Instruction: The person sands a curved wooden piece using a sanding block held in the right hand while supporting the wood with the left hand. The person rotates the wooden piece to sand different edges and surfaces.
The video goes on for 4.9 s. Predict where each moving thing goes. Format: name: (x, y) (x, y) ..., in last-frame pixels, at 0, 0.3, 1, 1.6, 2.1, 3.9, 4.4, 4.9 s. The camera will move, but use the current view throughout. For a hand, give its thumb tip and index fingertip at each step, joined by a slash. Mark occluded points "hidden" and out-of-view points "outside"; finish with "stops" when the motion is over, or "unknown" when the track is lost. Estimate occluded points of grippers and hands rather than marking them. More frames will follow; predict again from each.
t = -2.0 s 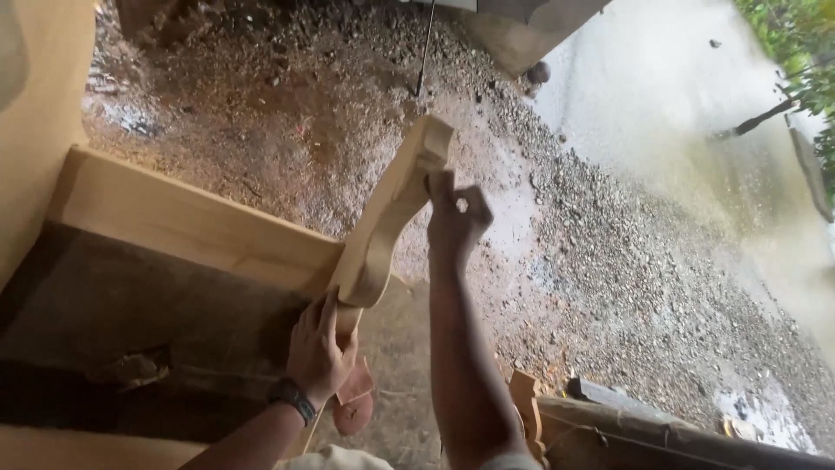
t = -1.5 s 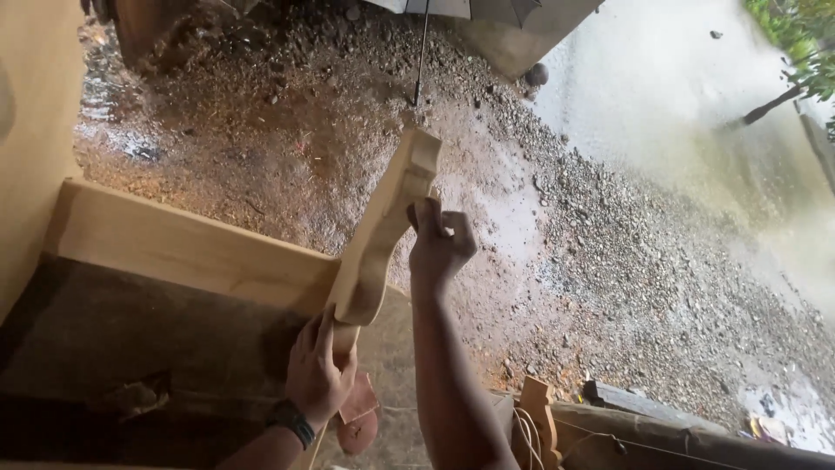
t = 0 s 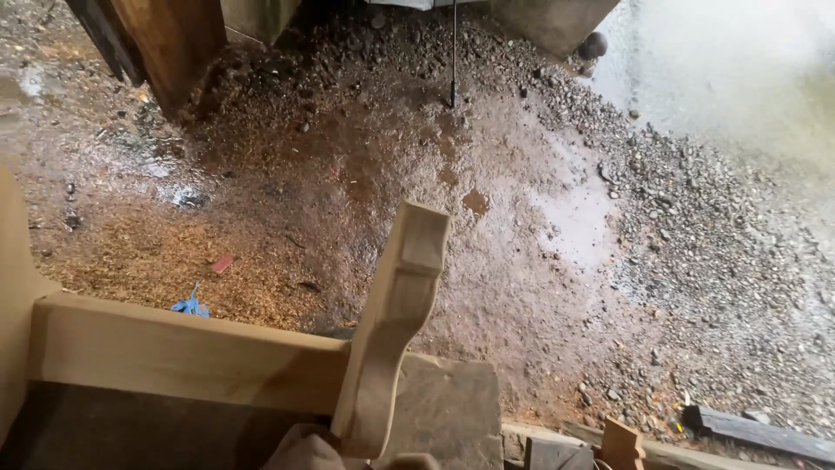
small folded sandpaper pad: hidden hidden (430, 281) (438, 298) (435, 283) (243, 330) (349, 340) (401, 270)
left hand: (340, 468)/(342, 436) (343, 437)/(342, 416) (274, 288)/(265, 292) (271, 292)/(267, 297) (270, 293)/(265, 304) (259, 352)/(270, 325) (353, 388)/(361, 358) (393, 316)/(416, 287)

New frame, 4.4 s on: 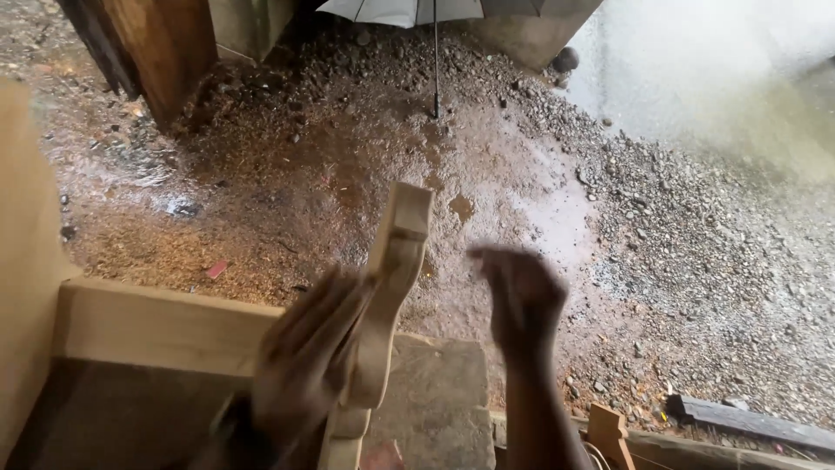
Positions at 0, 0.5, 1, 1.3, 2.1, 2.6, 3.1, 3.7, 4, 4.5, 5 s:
small folded sandpaper pad: (359, 287) (399, 237) (358, 271) (383, 258) (391, 246) (400, 232) (390, 259) (390, 260) (389, 261) (397, 237) (384, 258)
left hand: (363, 329)/(370, 298) (393, 277)/(412, 252) (366, 264)/(368, 241) (394, 285)/(397, 257) (391, 276)/(400, 242) (410, 255)/(404, 239) (394, 285)/(401, 252) (392, 276)/(401, 256) (392, 283)/(404, 255) (393, 268)/(406, 238) (395, 282)/(401, 253)
right hand: (476, 257)/(468, 279) (362, 153)/(387, 201) (379, 158)/(404, 190) (379, 159)/(400, 190) (376, 155)/(392, 197) (388, 150)/(389, 193) (390, 148)/(388, 188) (393, 151)/(388, 189) (395, 152)/(394, 192) (393, 156)/(388, 186) (390, 161)/(386, 185)

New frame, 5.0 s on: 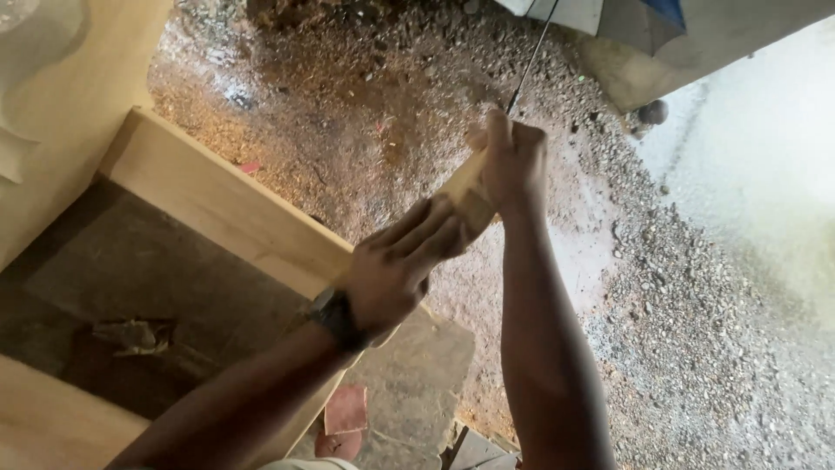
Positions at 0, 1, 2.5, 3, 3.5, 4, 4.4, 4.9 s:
small folded sandpaper pad: (449, 214) (466, 201) (383, 213) (369, 320) (458, 192) (421, 231) (415, 235) (474, 187)
left hand: (448, 242)/(468, 217) (460, 235)/(473, 208) (401, 227)/(405, 223) (378, 370)/(370, 323) (344, 367)/(349, 305) (352, 365)/(357, 307) stops
right hand: (495, 124)/(475, 147) (503, 118)/(474, 147) (536, 161)/(524, 152) (410, 352)/(390, 317) (435, 223)/(425, 211) (422, 244)/(404, 243) (435, 239)/(407, 239) (472, 219)/(464, 207)

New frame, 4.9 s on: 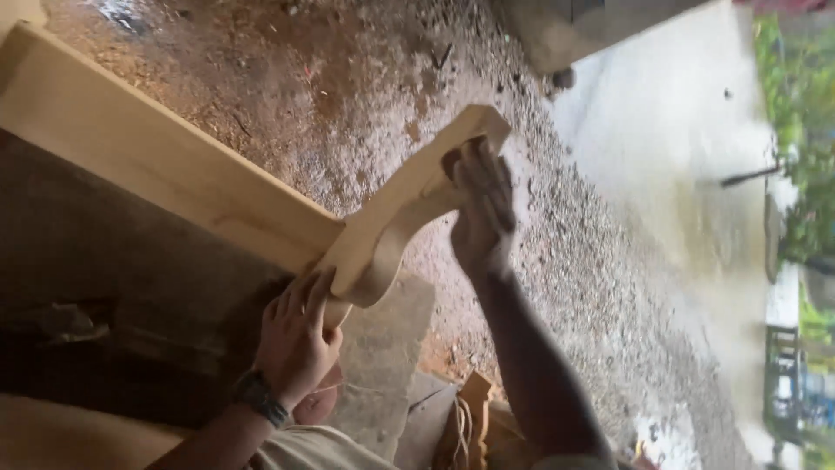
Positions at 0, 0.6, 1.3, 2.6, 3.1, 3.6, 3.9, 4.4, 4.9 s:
small folded sandpaper pad: (463, 158) (445, 197) (456, 247) (404, 219) (413, 211) (440, 187) (433, 190) (405, 230) (425, 197)
right hand: (457, 189)/(457, 178) (447, 211)/(437, 200) (464, 257)/(438, 250) (390, 212)/(410, 227) (411, 205)/(417, 218) (438, 197)/(444, 224) (429, 203)/(446, 236) (396, 223)/(400, 216) (417, 200)/(440, 239)

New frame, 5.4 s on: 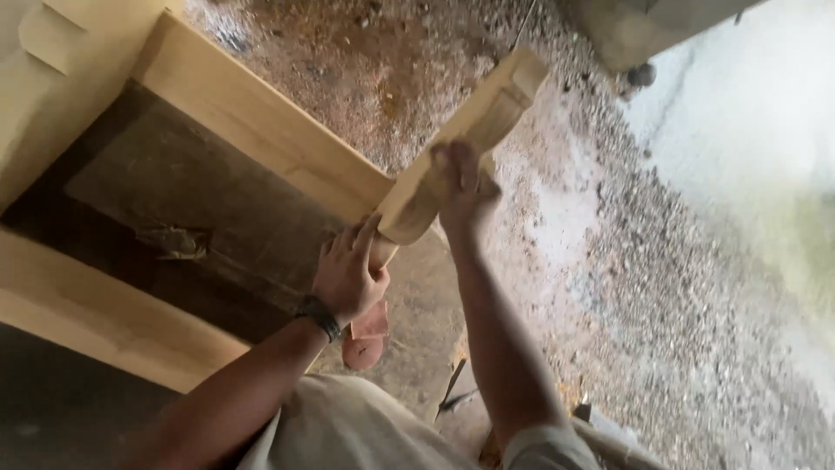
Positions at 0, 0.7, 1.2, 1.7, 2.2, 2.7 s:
small folded sandpaper pad: (451, 155) (476, 146) (466, 150) (481, 134) (483, 151) (487, 144)
right hand: (456, 142)/(461, 168) (465, 150)/(478, 181) (464, 145)/(476, 185) (464, 137)/(474, 158) (475, 141)/(482, 138) (469, 137)/(471, 140)

